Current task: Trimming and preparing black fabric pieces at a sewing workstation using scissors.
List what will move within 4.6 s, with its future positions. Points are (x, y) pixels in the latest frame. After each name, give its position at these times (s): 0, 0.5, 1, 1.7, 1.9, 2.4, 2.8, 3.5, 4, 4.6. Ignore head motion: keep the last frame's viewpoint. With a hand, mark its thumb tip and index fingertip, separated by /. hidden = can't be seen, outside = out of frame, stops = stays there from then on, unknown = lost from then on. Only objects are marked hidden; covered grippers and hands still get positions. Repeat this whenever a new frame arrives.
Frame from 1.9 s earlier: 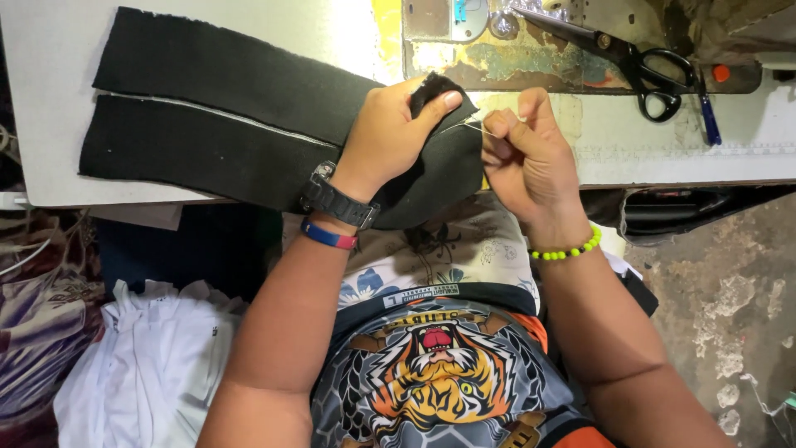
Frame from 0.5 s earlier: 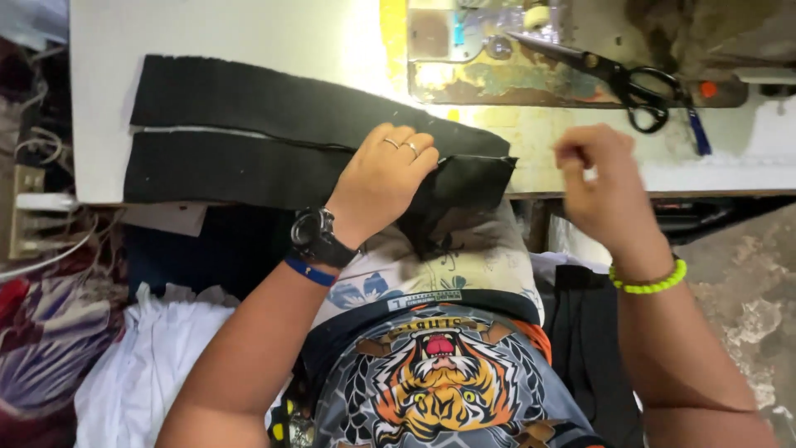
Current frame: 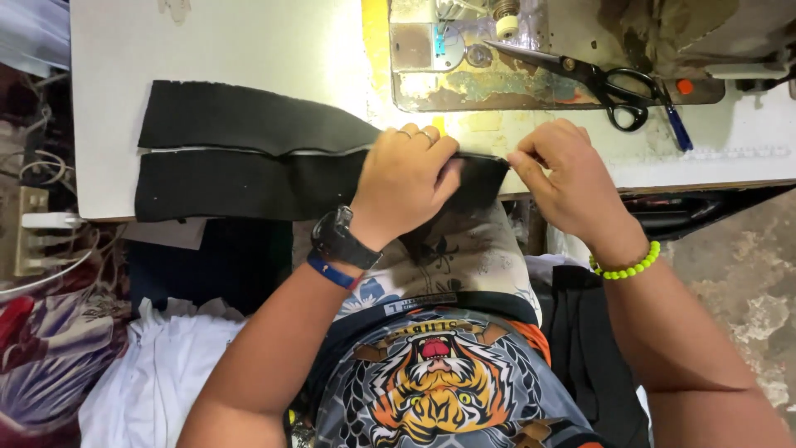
black fabric piece with white seam: (311, 156) (313, 157) (301, 162) (239, 150) (222, 153) (231, 153) (242, 172) (257, 209) (359, 213) (364, 202)
left hand: (454, 162)/(449, 157) (475, 167)/(460, 171) (433, 170)/(407, 174) (367, 161)/(322, 171) (351, 159)/(306, 169) (386, 143)/(379, 124) (403, 165)/(373, 166) (408, 181)/(402, 185) (332, 3)/outside outside
right hand: (508, 157)/(521, 165) (499, 165)/(525, 184) (527, 164)/(560, 189) (659, 151)/(680, 183) (684, 171)/(701, 199) (540, 271)/(540, 254) (411, 250)/(415, 232) (418, 177)/(435, 120) (449, 138)/(453, 142) (448, 137)/(439, 135)

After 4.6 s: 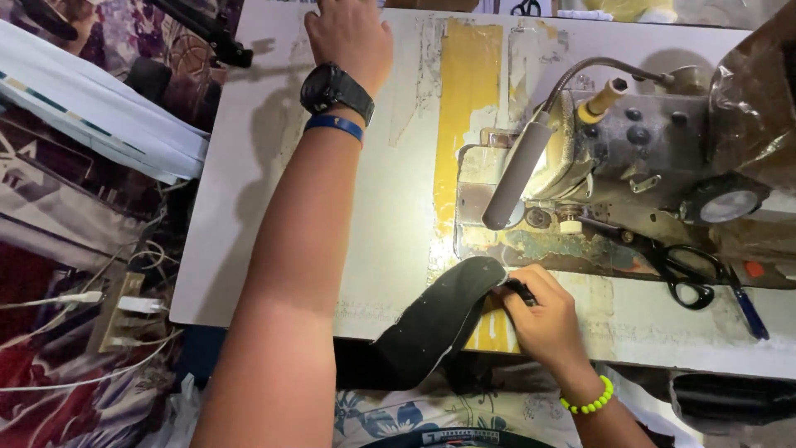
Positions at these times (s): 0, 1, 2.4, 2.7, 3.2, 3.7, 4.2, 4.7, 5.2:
black fabric piece with white seam: (417, 339) (439, 357) (464, 333) (458, 340) (463, 363) (466, 375) (393, 340) (396, 333) (399, 329)
left hand: (380, 16)/outside (430, 327)/(433, 320) (491, 267)/(487, 268) (487, 278)/(477, 271) (499, 331)/(502, 320) (499, 289)/(493, 281) (494, 271)/(490, 263) (499, 281)/(499, 278) (501, 284)/(501, 280)
right hand: (505, 289)/(496, 285) (517, 327)/(504, 331) (498, 319)/(493, 328) (498, 321)/(493, 322) (510, 326)/(502, 331) (502, 334)/(484, 337) (487, 320)/(484, 331) (510, 313)/(507, 312) (505, 311)/(502, 312)

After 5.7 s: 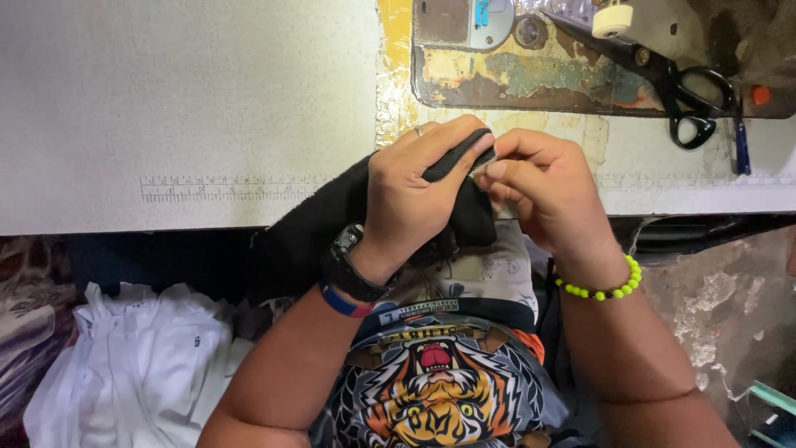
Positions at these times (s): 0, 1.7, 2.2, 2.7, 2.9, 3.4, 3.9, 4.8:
black fabric piece with white seam: (342, 214) (340, 211) (224, 167) (18, 87) (250, 162) (255, 136) (268, 120) (275, 124)
right hand: (489, 169)/(486, 174) (492, 167)/(493, 167) (370, 339)/(352, 238) (493, 208)/(505, 187) (463, 225)/(469, 179) (474, 228)/(492, 137) (477, 179)/(496, 179) (531, 129)/(525, 122)

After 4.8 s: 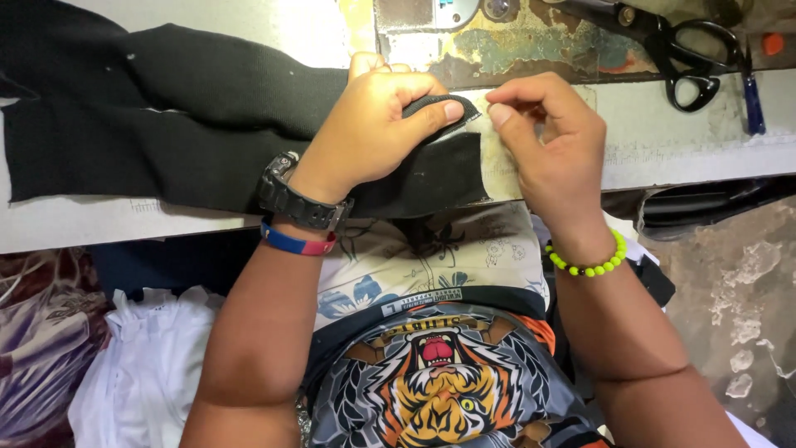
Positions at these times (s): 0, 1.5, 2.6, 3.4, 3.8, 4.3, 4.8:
right hand: (498, 106)/(490, 99) (483, 121)/(482, 123) (499, 116)/(489, 120) (499, 114)/(493, 117) (524, 104)/(522, 112) (576, 91)/(584, 88) (624, 81)/(630, 79)

